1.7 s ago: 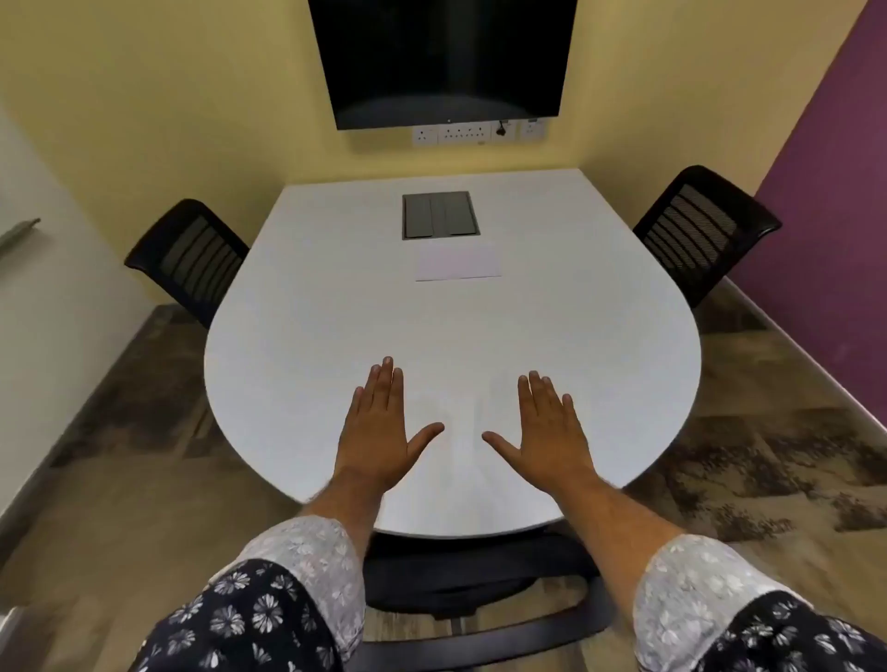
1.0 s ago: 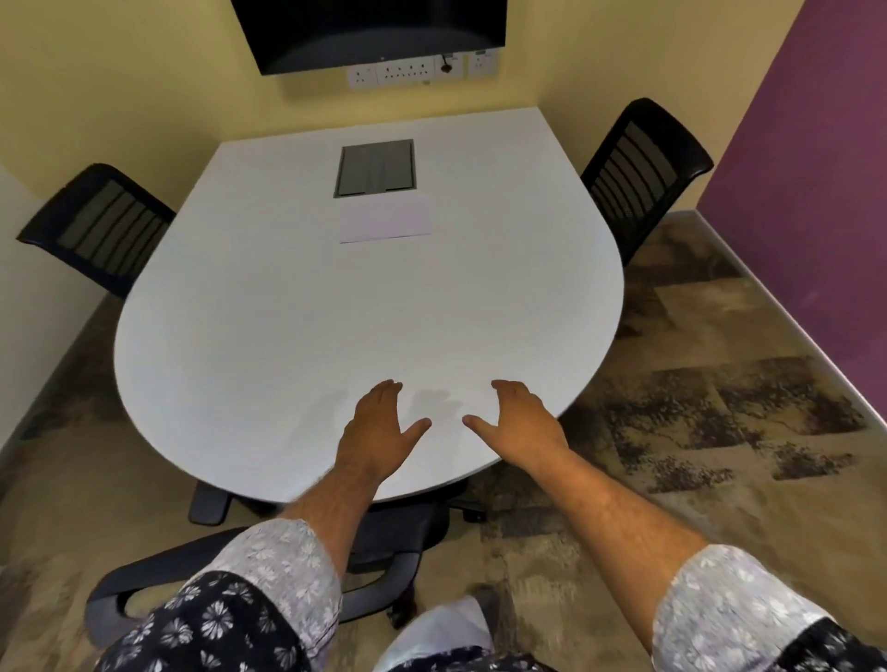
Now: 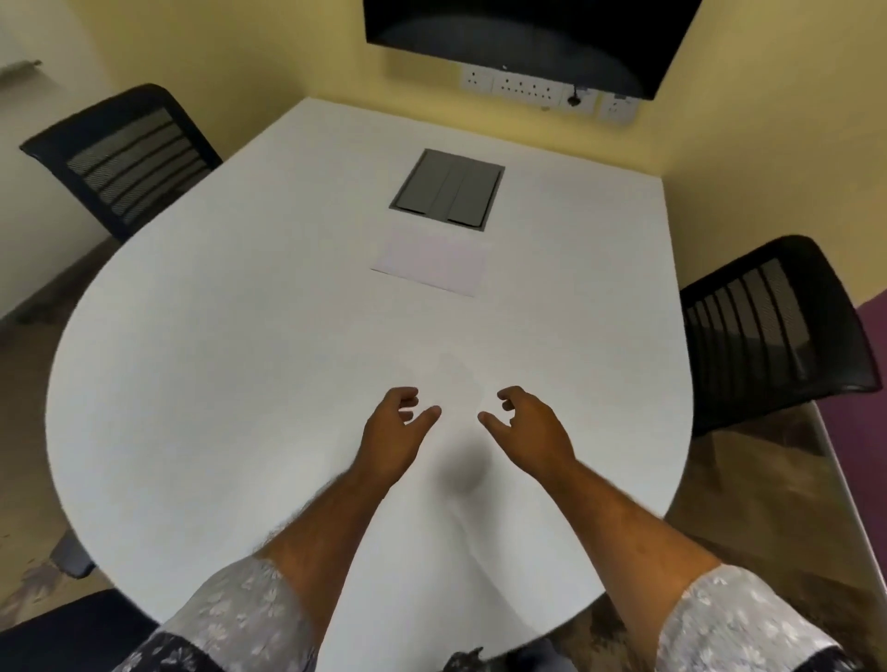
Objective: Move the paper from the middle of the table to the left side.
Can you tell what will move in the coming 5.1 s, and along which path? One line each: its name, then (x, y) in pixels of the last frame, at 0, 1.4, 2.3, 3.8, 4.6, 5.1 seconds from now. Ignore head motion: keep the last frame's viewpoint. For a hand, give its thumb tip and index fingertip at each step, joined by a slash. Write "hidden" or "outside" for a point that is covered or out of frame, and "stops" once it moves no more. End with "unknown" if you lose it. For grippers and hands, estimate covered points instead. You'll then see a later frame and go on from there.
white paper sheet: (432, 260) (433, 266) (429, 269) (388, 351) (339, 457) (315, 480)
left hand: (435, 405)/(417, 391) (484, 297)/(454, 280) (490, 305)/(458, 284) (360, 390)/(350, 391) (308, 528)/(260, 530) (311, 560)/(260, 538)
right hand: (481, 408)/(499, 391) (491, 253)/(492, 243) (490, 242)/(489, 242) (438, 393)/(448, 392) (376, 483)/(370, 447) (359, 490)/(345, 451)

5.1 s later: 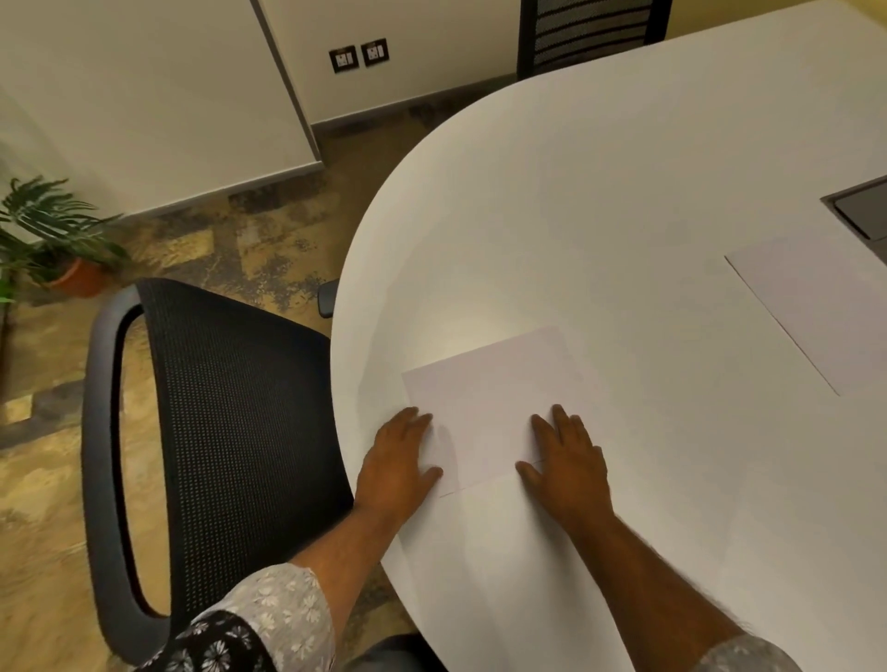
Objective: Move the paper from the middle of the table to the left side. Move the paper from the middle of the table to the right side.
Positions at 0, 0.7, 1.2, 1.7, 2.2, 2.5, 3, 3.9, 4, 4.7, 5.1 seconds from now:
white paper sheet: (818, 305) (818, 305) (818, 305) (818, 305) (818, 305) (809, 307) (826, 306) outside outside outside outside
left hand: (441, 470)/(424, 413) (455, 477)/(432, 416) (620, 462)/(603, 413) (807, 481)/(798, 448) (839, 454)/(851, 406) (826, 460)/(852, 409) (830, 459)/(858, 409) outside outside outside outside
right hand: (522, 460)/(539, 414) (523, 456)/(544, 412) (671, 443)/(686, 424) (878, 422)/(880, 425) outside outside outside outside outside outside outside

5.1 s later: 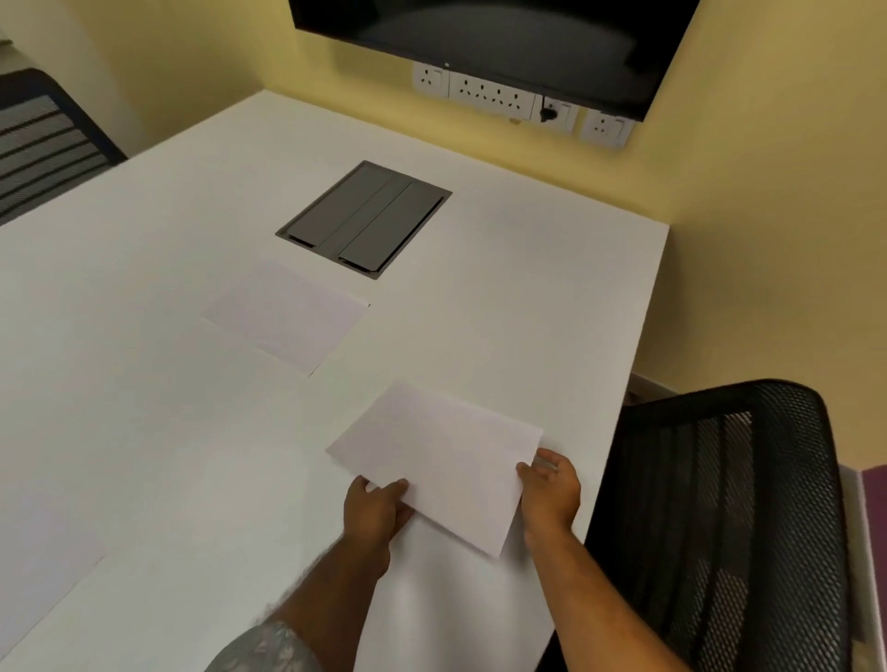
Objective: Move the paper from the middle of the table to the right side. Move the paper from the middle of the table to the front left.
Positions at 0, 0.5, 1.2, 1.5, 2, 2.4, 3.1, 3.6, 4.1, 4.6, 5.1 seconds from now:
white paper sheet: (441, 461) (474, 433) (467, 426) stops
left hand: (406, 482)/(392, 473) (435, 498)/(423, 441) (422, 498)/(424, 439) (395, 498)/(385, 441) (205, 598)/(185, 566) outside unknown
right hand: (522, 465)/(537, 452) (530, 452)/(564, 432) (517, 469)/(535, 441) (487, 449)/(501, 429) (304, 523)/(313, 492) outside unknown

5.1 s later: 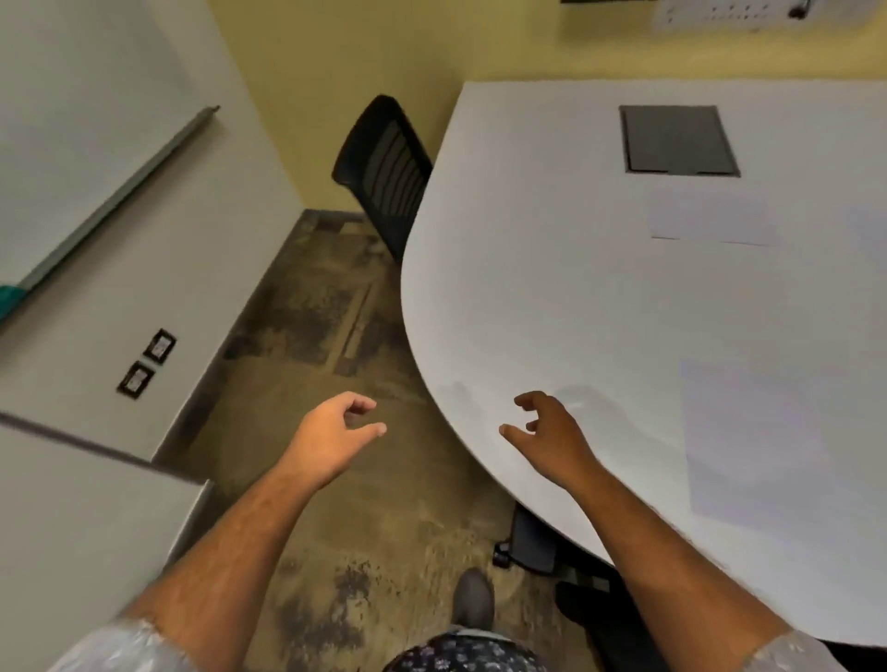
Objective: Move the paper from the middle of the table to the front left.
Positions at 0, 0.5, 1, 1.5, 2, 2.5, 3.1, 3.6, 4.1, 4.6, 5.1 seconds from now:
white paper sheet: (711, 218) (711, 218) (711, 218) (711, 218) (711, 218) (711, 218) (690, 210) (675, 217) (610, 181) (497, 186) (478, 200)
left hand: (384, 429)/(376, 411) (429, 284)/(424, 277) (441, 214)/(445, 213) (500, 185)/(504, 184) (585, 190)/(586, 190) (624, 214)/(621, 220) (638, 199)/(635, 217) (634, 205)/(643, 202) (556, 173)/(561, 168) (459, 190)/(463, 183) (445, 191)/(446, 174)
right hand: (501, 428)/(515, 402) (477, 327)/(500, 316) (457, 261)/(479, 260) (526, 223)/(542, 225) (625, 217)/(635, 217) (647, 238)/(658, 236) (653, 223)/(652, 226) (668, 214)/(656, 222) (606, 192)/(610, 185) (514, 193)/(513, 195) (493, 215)/(494, 217)

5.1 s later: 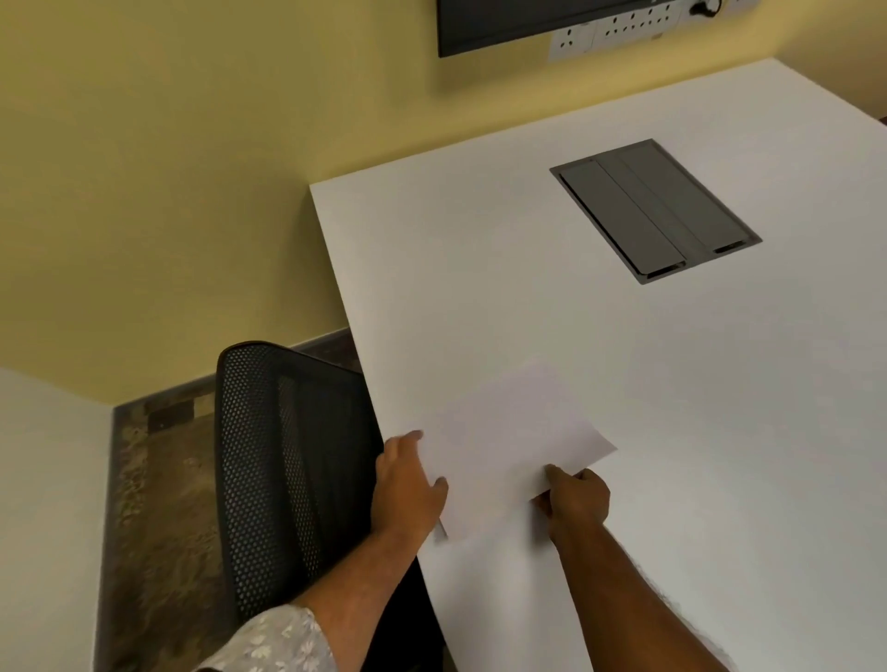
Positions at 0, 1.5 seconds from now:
left hand: (453, 476)/(427, 428) (460, 530)/(446, 415)
right hand: (550, 473)/(556, 480) (528, 464)/(588, 438)

